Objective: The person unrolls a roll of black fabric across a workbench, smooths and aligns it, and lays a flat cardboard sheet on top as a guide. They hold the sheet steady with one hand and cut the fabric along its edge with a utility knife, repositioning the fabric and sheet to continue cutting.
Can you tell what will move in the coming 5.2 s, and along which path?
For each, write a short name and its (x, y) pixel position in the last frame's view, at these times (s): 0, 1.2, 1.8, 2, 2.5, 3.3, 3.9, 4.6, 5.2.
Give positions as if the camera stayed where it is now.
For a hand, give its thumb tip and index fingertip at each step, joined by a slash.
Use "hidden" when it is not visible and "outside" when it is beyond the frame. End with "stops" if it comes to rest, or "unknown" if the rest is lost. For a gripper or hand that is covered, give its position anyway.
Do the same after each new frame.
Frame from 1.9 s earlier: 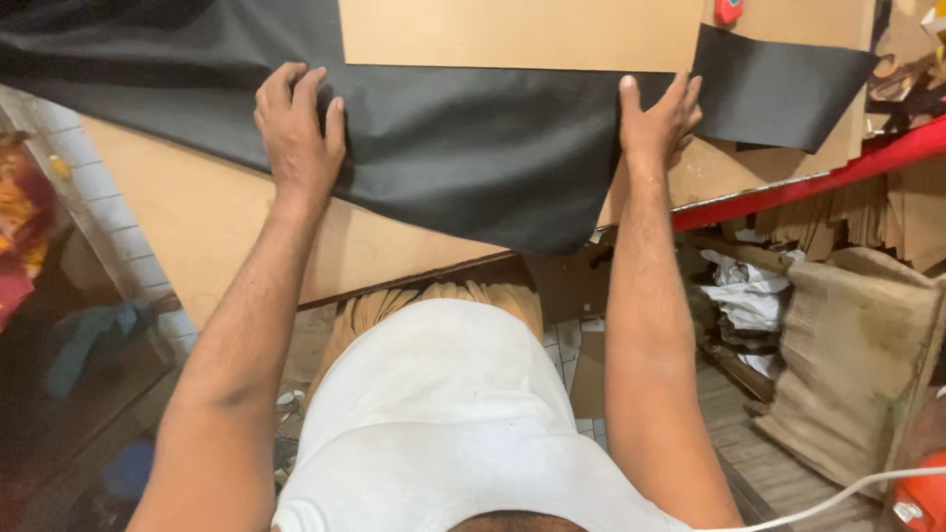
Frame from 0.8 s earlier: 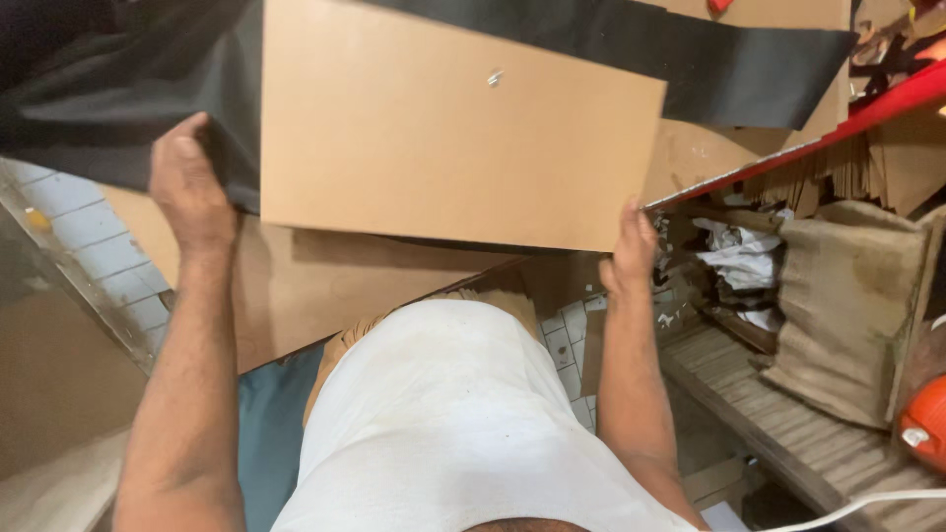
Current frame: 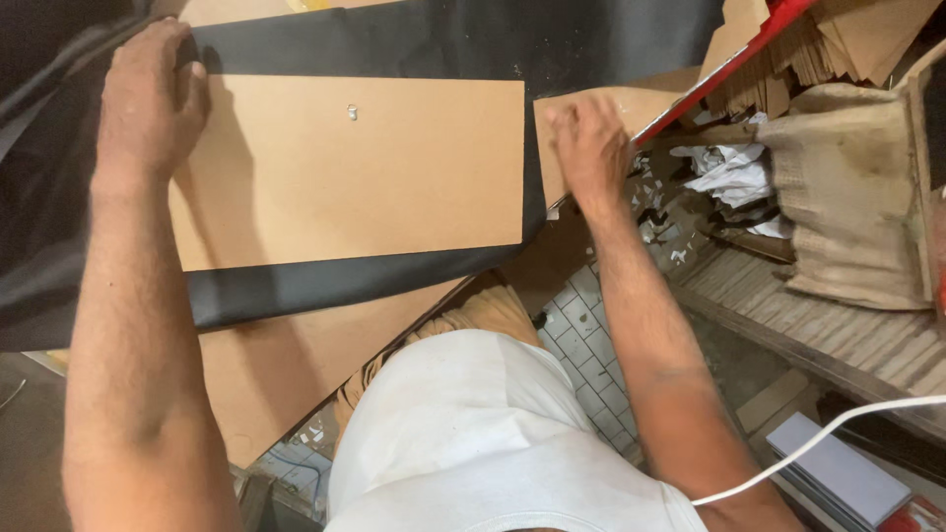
rectangular cardboard sheet: (352, 170) hidden (341, 103) (341, 103) (341, 103) (329, 91) (334, 95) (345, 129) (361, 137)
black fabric: (222, 47) hidden (102, 215) (97, 217) (73, 203) (47, 154) stops

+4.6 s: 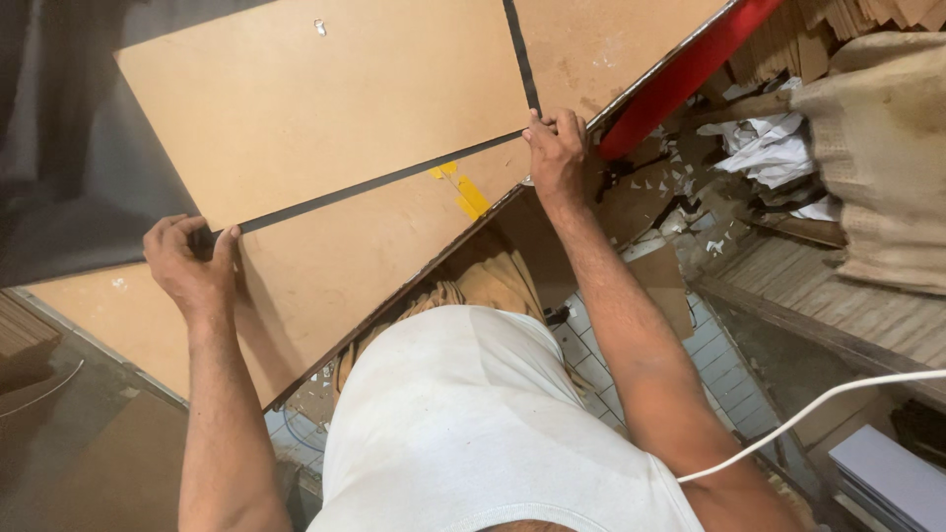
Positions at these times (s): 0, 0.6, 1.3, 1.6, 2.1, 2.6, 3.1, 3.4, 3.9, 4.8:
rectangular cardboard sheet: (328, 96) (341, 103) (344, 103) (339, 100) (338, 95) (364, 87) (359, 89) (350, 92) (346, 100) (349, 115)
left hand: (234, 236)/(204, 231) (239, 248)/(217, 238) (237, 245)/(219, 236) (239, 246)/(222, 237) (236, 245)/(217, 233) (232, 243)/(200, 227) (229, 237)/(205, 227) (229, 238)/(211, 233) stops
right hand: (525, 130)/(526, 116) (536, 133)/(541, 120) (539, 131)/(546, 120) (546, 131)/(551, 118) (545, 130)/(549, 120) (542, 132)/(541, 125) (543, 130)/(543, 123) (545, 131)/(546, 124) (546, 131)/(546, 123) (532, 125)/(540, 124)

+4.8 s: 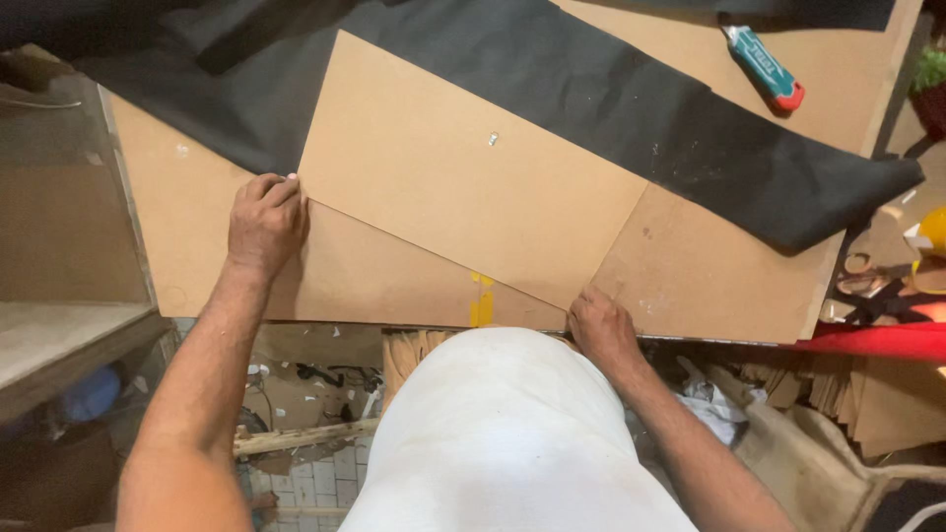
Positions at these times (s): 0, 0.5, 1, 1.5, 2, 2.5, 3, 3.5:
teal and red utility knife: (763, 68) (756, 51) (532, 35) (372, 27) (386, 16) (385, 16) (382, 20) (379, 31)
left hand: (303, 197)/(300, 192) (300, 174)/(289, 189) (421, 151)/(342, 89) (402, 152)/(355, 86) (404, 154)/(355, 87) (403, 145)/(353, 84) (401, 150)/(365, 81) (401, 149)/(365, 86)
right hand: (571, 310)/(577, 314) (745, 85)/(771, 42) (533, 48)/(539, 51) (367, 36)/(356, 5) (373, 33)/(394, 21) (373, 30)/(393, 16) (368, 22)/outside (370, 36)/(345, 7)

